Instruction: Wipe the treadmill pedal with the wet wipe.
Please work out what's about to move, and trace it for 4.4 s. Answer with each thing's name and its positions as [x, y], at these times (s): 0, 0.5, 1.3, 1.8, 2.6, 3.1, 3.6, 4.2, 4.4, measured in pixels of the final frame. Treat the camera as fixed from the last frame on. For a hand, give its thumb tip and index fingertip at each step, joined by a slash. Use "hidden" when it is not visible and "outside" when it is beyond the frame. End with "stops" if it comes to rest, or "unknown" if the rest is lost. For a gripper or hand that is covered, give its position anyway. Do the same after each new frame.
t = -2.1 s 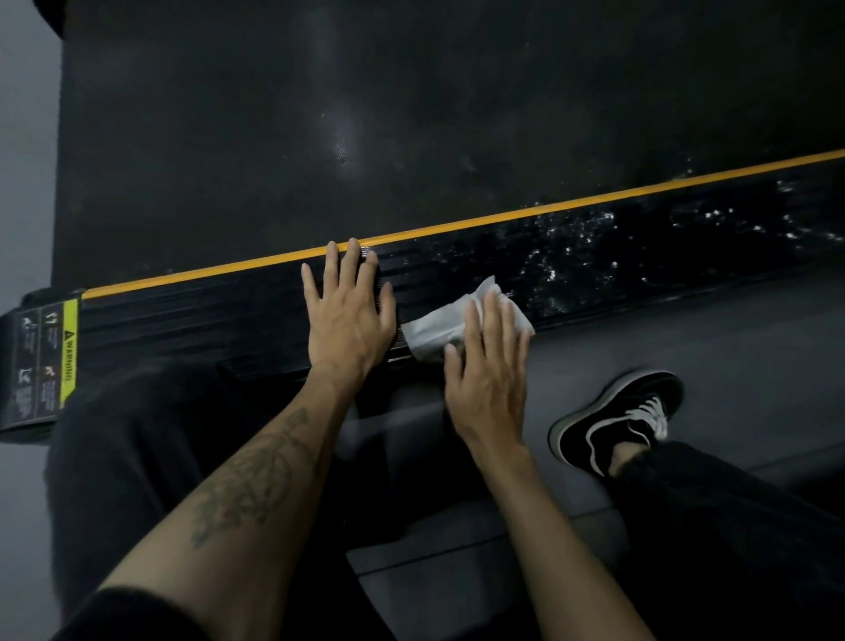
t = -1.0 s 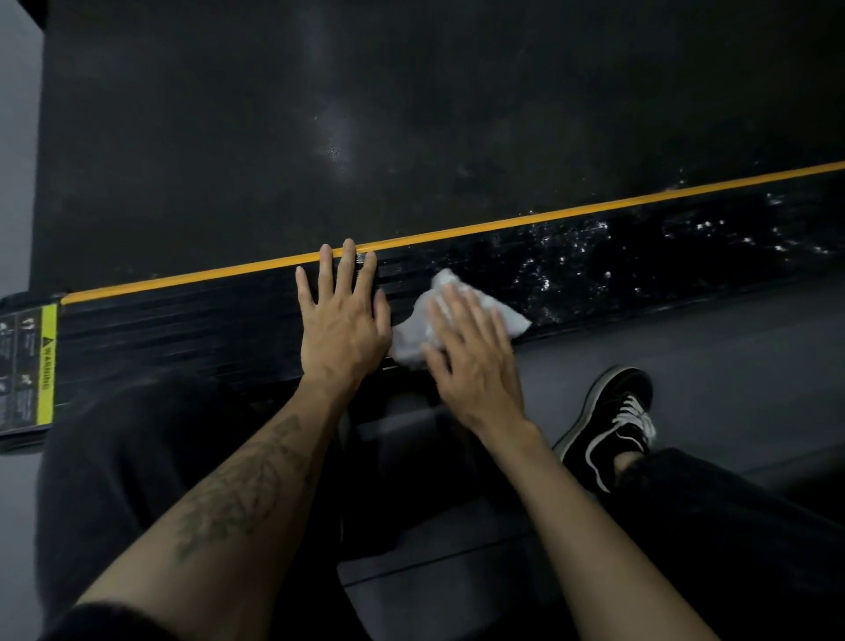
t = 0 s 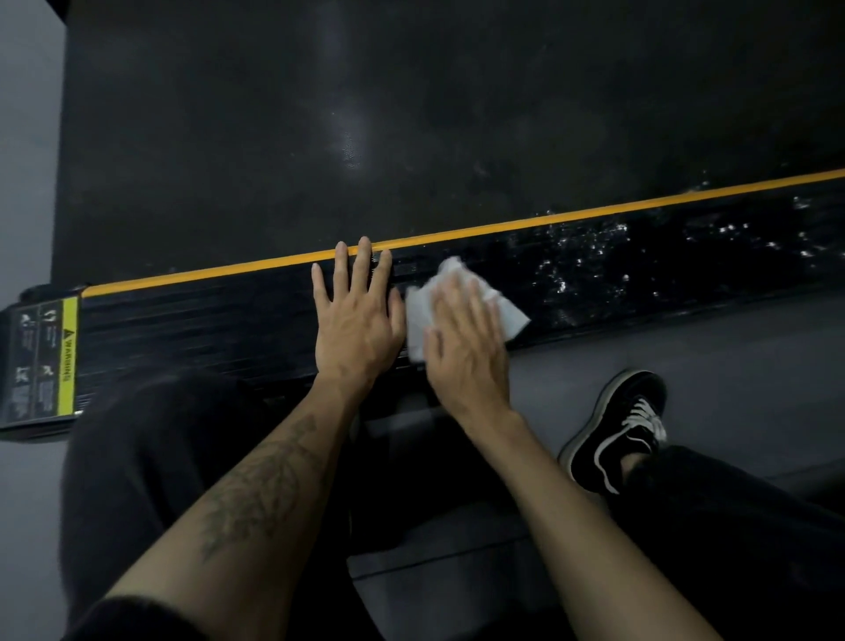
white wet wipe: [459, 305] [468, 295] [478, 281] [487, 270] [486, 262] [458, 272] [463, 284] [507, 274] [514, 267]
left hand: [393, 291]/[380, 253] [393, 289]/[381, 253] [387, 290]/[382, 252] [386, 292]/[382, 253] [387, 293]/[383, 253] [386, 294]/[384, 254] [389, 293]/[386, 253] [404, 287]/[393, 254] [429, 290]/[421, 250]
right hand: [437, 321]/[448, 281] [448, 312]/[447, 271] [459, 297]/[459, 258] [463, 276]/[474, 237] [462, 268]/[474, 231] [432, 283]/[442, 245] [446, 303]/[449, 259] [477, 280]/[494, 243] [494, 281]/[501, 240]

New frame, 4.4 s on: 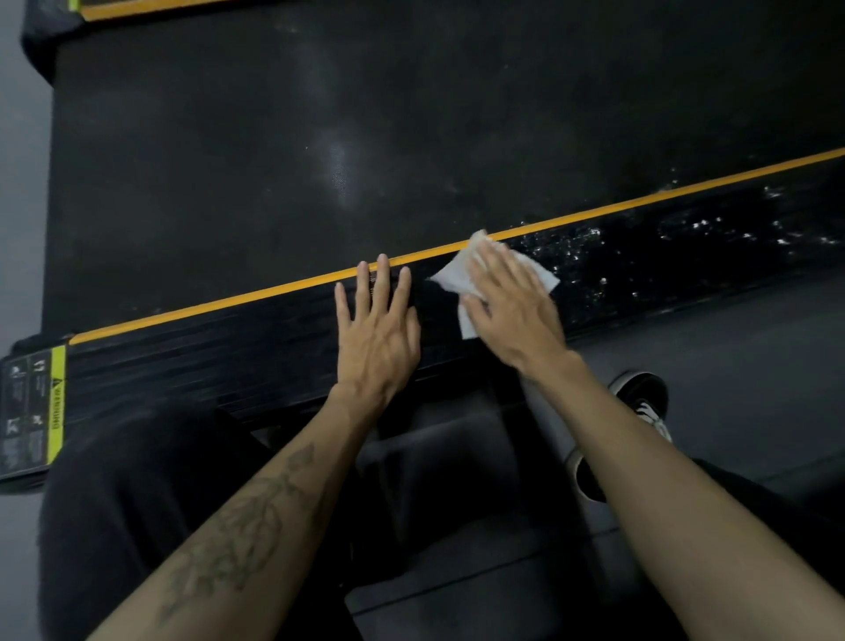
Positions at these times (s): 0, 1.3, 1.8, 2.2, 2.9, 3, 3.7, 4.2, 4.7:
white wet wipe: [490, 279] [504, 273] [478, 280] [477, 283] [487, 286] [488, 286] [494, 290] [510, 299] [485, 294]
right hand: [470, 294]/[476, 254] [472, 277]/[485, 245] [455, 300]/[455, 265] [458, 299]/[460, 266] [466, 305]/[477, 266] [469, 300]/[476, 263] [479, 309]/[488, 268] [495, 322]/[510, 281] [468, 312]/[474, 274]

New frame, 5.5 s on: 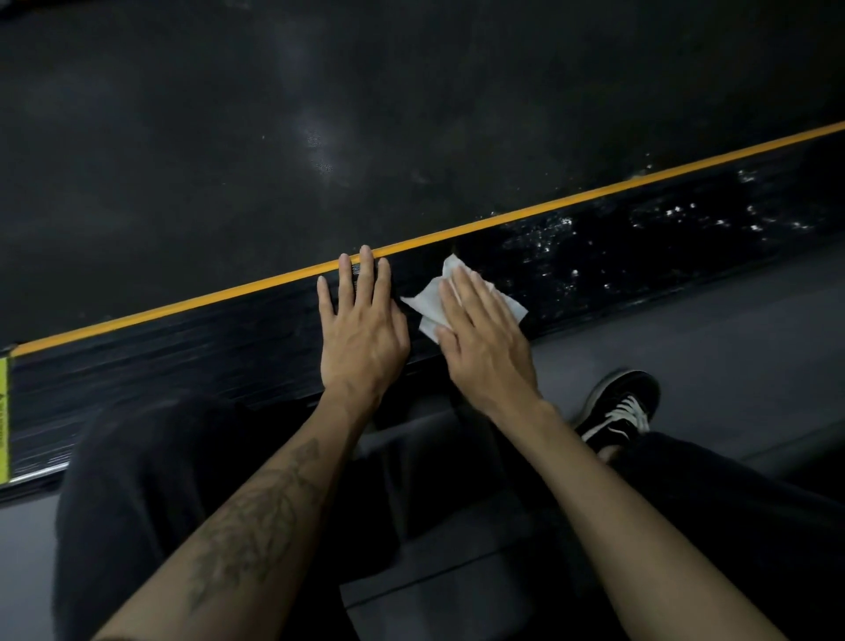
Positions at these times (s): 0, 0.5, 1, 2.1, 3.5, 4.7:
white wet wipe: [461, 301] [504, 268] [468, 289] [472, 314] [489, 315] [529, 308]
left hand: [390, 302]/[376, 261] [392, 303]/[378, 261] [401, 306]/[389, 264] [402, 304]/[390, 264] [403, 306]/[391, 264] [442, 295]/[435, 256]
right hand: [447, 324]/[452, 280] [484, 286]/[500, 246] [441, 307]/[464, 269] [446, 335]/[468, 291] [480, 341]/[476, 305] [507, 347]/[514, 302]

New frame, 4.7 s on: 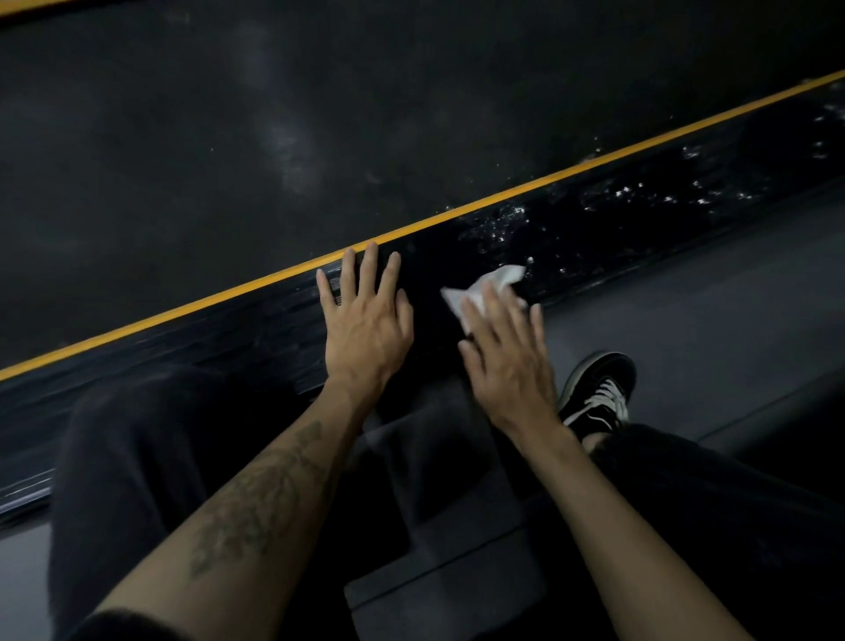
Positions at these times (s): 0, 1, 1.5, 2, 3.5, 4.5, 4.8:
white wet wipe: [486, 299] [498, 287] [496, 286] [482, 297] [530, 275] [488, 309] [512, 291]
right hand: [467, 339]/[471, 294] [467, 317]/[476, 279] [453, 322]/[481, 279] [458, 340]/[465, 293] [497, 313]/[523, 273] [471, 345]/[483, 300] [487, 323]/[510, 283]

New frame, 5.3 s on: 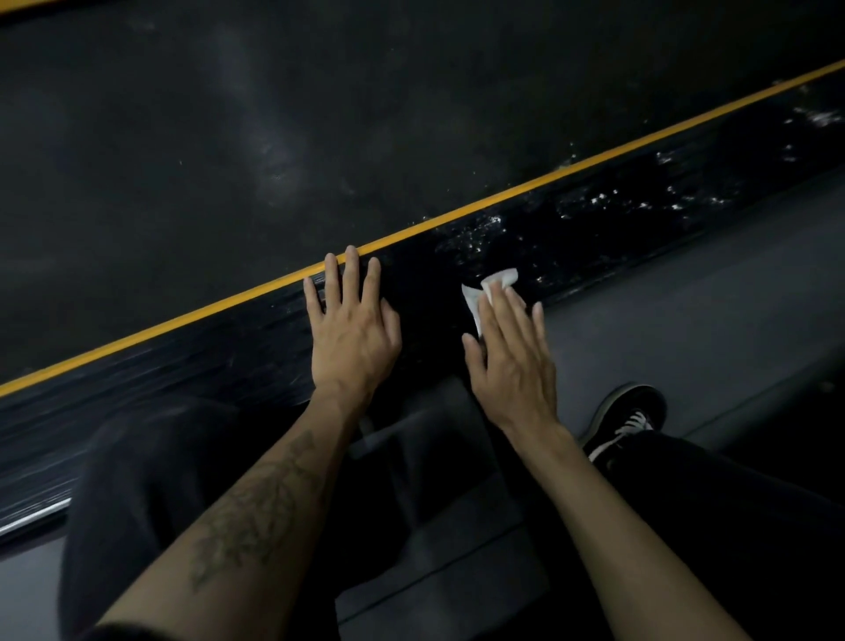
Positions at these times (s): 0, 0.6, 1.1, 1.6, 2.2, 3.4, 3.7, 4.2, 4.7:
white wet wipe: [494, 300] [489, 295] [505, 282] [448, 303] [488, 275] [461, 262] [441, 275] [488, 237] [439, 261]
right hand: [474, 332]/[491, 289] [461, 325]/[481, 284] [465, 303]/[495, 266] [421, 334]/[439, 292] [449, 304]/[478, 266] [448, 299]/[456, 255] [422, 311]/[425, 267] [462, 261]/[484, 227] [419, 298]/[425, 254]

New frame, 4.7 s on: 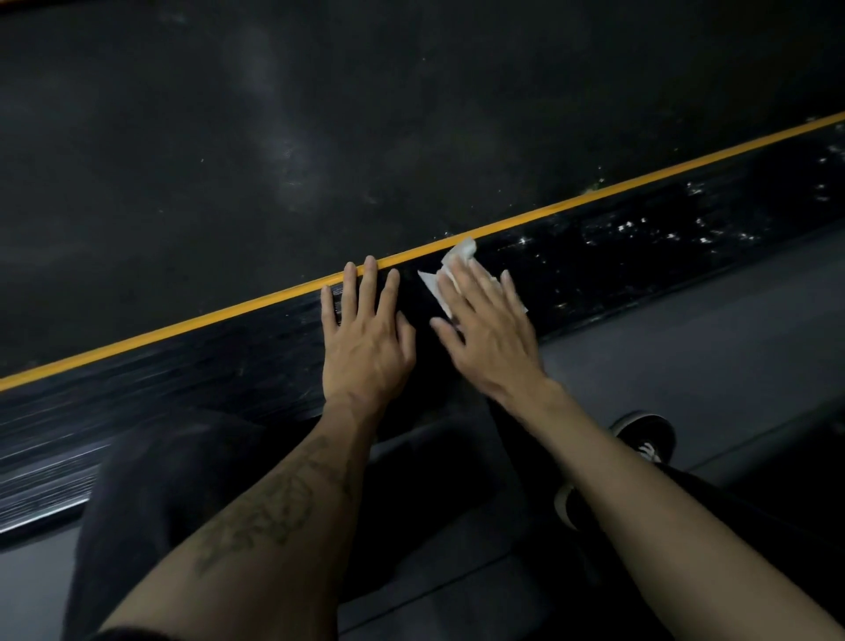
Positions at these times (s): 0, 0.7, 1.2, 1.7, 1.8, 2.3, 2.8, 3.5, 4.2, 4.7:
white wet wipe: [461, 280] [481, 253] [488, 255] [467, 261] [482, 250] [481, 273] [499, 254] [527, 297] [527, 257] [495, 267]
left hand: [399, 316]/[387, 271] [399, 314]/[387, 271] [399, 314]/[387, 271] [401, 315]/[389, 270] [400, 314]/[388, 270] [422, 300]/[410, 275] [441, 291]/[426, 270] [452, 292]/[435, 260] stops
right hand: [438, 317]/[446, 271] [468, 285]/[473, 242] [441, 279]/[462, 241] [451, 298]/[461, 252] [460, 284]/[477, 243] [460, 313]/[472, 266] [483, 283]/[492, 237] [507, 336]/[511, 287] [510, 282]/[518, 242] [501, 290]/[489, 254]

